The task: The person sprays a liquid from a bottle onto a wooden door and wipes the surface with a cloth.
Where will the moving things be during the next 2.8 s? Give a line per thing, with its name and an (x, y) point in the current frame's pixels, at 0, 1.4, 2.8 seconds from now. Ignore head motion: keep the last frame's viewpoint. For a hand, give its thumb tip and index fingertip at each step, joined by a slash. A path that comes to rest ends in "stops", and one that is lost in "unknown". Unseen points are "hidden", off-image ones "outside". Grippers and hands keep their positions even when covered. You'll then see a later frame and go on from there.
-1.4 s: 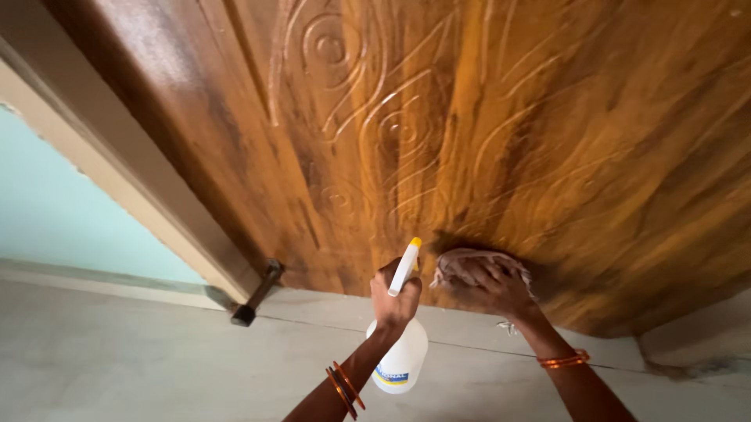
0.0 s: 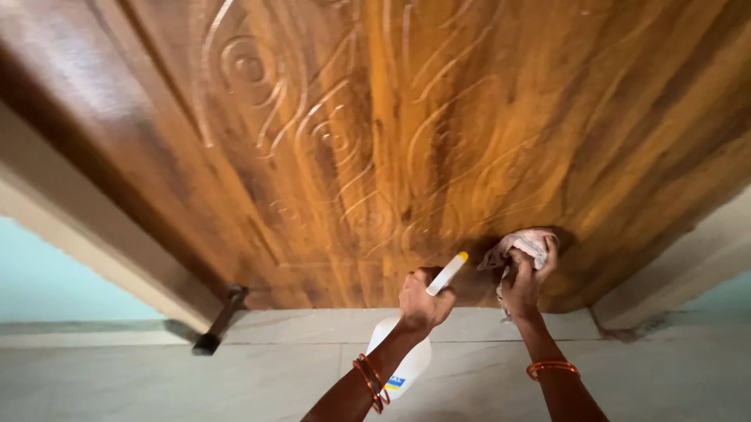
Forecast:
white spray bottle with yellow nozzle: (407, 340) (404, 311) (336, 325)
pale pink cleaning cloth: (520, 251) (462, 265) (436, 295)
left hand: (445, 285)/(446, 280) (420, 261)/(417, 257) (334, 278)/(338, 261)
right hand: (514, 261)/(513, 250) (453, 276)/(455, 262) (420, 301)/(394, 291)

